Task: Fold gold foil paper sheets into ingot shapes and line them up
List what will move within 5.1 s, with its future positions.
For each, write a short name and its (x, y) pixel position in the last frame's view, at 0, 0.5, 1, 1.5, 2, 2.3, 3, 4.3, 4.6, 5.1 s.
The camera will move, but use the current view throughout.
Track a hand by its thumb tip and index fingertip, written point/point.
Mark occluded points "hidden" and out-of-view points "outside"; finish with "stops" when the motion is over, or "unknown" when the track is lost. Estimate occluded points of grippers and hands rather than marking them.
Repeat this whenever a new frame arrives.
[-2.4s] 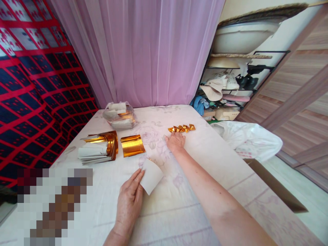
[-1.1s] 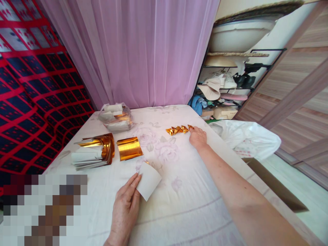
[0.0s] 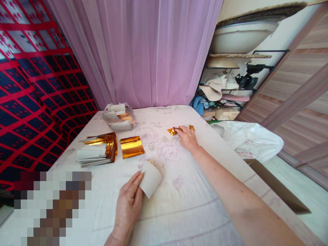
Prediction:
gold foil sheet with white back: (151, 179) (150, 179) (151, 179) (150, 179) (150, 178) (151, 179) (150, 179) (147, 172) stops
folded gold foil ingot: (172, 131) (172, 131) (172, 131) (172, 131) (172, 131) (172, 131) (171, 132) (157, 147) (142, 178) (138, 183)
left hand: (138, 186)/(143, 174) (138, 186)/(143, 174) (138, 187)/(143, 174) (138, 187)/(143, 174) (138, 187)/(143, 174) (138, 187)/(143, 174) (138, 187)/(144, 175) (137, 185)/(136, 175) (134, 185)/(133, 176) (132, 185)/(135, 184)
right hand: (179, 135)/(175, 129) (182, 137)/(180, 132) (193, 135)/(191, 130) (187, 134)/(185, 131) (183, 136)/(181, 132) (181, 135)/(180, 131) (174, 135)/(174, 130) (167, 150)/(162, 145) (156, 177)/(146, 171) (144, 181)/(147, 188)

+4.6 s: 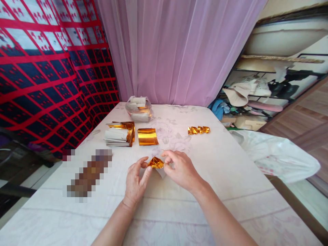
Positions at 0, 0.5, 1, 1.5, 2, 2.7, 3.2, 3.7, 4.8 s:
folded gold foil ingot: (156, 163) (152, 167) (152, 168) (154, 169) (154, 170) (151, 171) (154, 169) (165, 149) (215, 130)
left hand: (149, 166)/(148, 159) (147, 166)/(149, 167) (144, 166)/(148, 170) (147, 168)/(148, 175) (150, 168)/(151, 174) (146, 167)/(147, 175) (147, 166)/(148, 172) (146, 165)/(147, 163) (146, 165)/(145, 163)
right hand: (168, 164)/(160, 158) (157, 166)/(158, 173) (157, 165)/(160, 172) (160, 164)/(163, 174) (159, 166)/(164, 177) (157, 168)/(165, 179) (163, 169)/(172, 177) (174, 156)/(176, 166) (214, 133)/(215, 135)

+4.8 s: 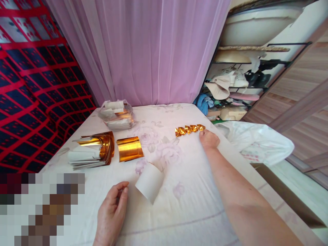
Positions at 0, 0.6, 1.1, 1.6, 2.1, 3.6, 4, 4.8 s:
gold foil sheet with white back: (150, 182) (150, 182) (150, 182) (150, 182) (150, 182) (150, 182) (151, 179) (154, 188)
left hand: (127, 190)/(127, 185) (126, 187)/(126, 183) (127, 190)/(131, 184) (135, 190)/(136, 182) (135, 189)/(136, 178) (132, 190)/(134, 181) (137, 195)/(138, 182) (138, 197)/(140, 183)
right hand: (202, 132)/(202, 133) (201, 134)/(203, 134) (181, 161)/(179, 160) (175, 183)/(173, 186) (177, 194)/(173, 195) (179, 144)/(176, 140) (165, 168)/(162, 159) (158, 178)/(157, 166)

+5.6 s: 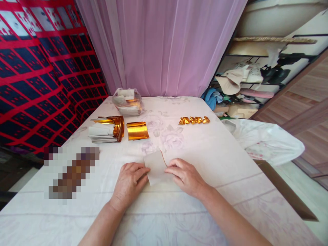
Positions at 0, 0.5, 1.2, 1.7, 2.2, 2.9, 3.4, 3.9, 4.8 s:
gold foil sheet with white back: (157, 168) (157, 170) (155, 173) (157, 174) (158, 175) (157, 176) (155, 175) stops
left hand: (146, 175)/(150, 171) (149, 175)/(150, 166) (148, 172)/(147, 166) (147, 172)/(147, 172) (147, 173)/(148, 172) (147, 172)/(147, 175) (145, 171)/(146, 172) (143, 170)/(143, 163) (144, 171)/(145, 163)
right hand: (173, 174)/(164, 173) (166, 169)/(163, 160) (164, 170)/(160, 164) (161, 166)/(164, 171) (162, 165)/(165, 170) (163, 165)/(163, 167) (164, 165)/(164, 171) stops

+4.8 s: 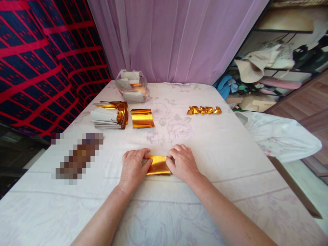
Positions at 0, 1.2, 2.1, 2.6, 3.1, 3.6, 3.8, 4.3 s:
left hand: (149, 159)/(149, 151) (149, 158)/(149, 158) (149, 159)/(150, 160) (149, 160)/(149, 160) (150, 159)/(152, 161) stops
right hand: (169, 157)/(169, 161) (167, 156)/(166, 159) (169, 155)/(166, 160) (169, 156)/(167, 160) (169, 157)/(168, 162) (170, 158)/(168, 159) (168, 159)/(164, 162) (163, 161)/(163, 164)

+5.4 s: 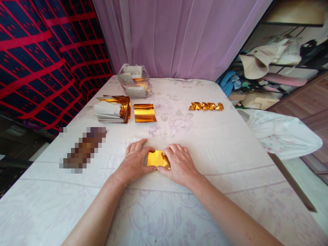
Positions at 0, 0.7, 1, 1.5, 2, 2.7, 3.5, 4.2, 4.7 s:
left hand: (154, 168)/(154, 152) (151, 167)/(153, 152) (161, 169)/(153, 152) (148, 168)/(153, 151) (148, 168)/(152, 149) (146, 168)/(154, 151) (153, 175)/(162, 162) (153, 176)/(160, 166) (154, 173)/(158, 167)
right hand: (159, 166)/(164, 157) (168, 171)/(164, 157) (167, 170)/(164, 157) (167, 169)/(163, 157) (155, 184)/(153, 161) (168, 191)/(166, 170) (167, 193)/(165, 170) (153, 179)/(156, 157) (167, 171)/(165, 158)

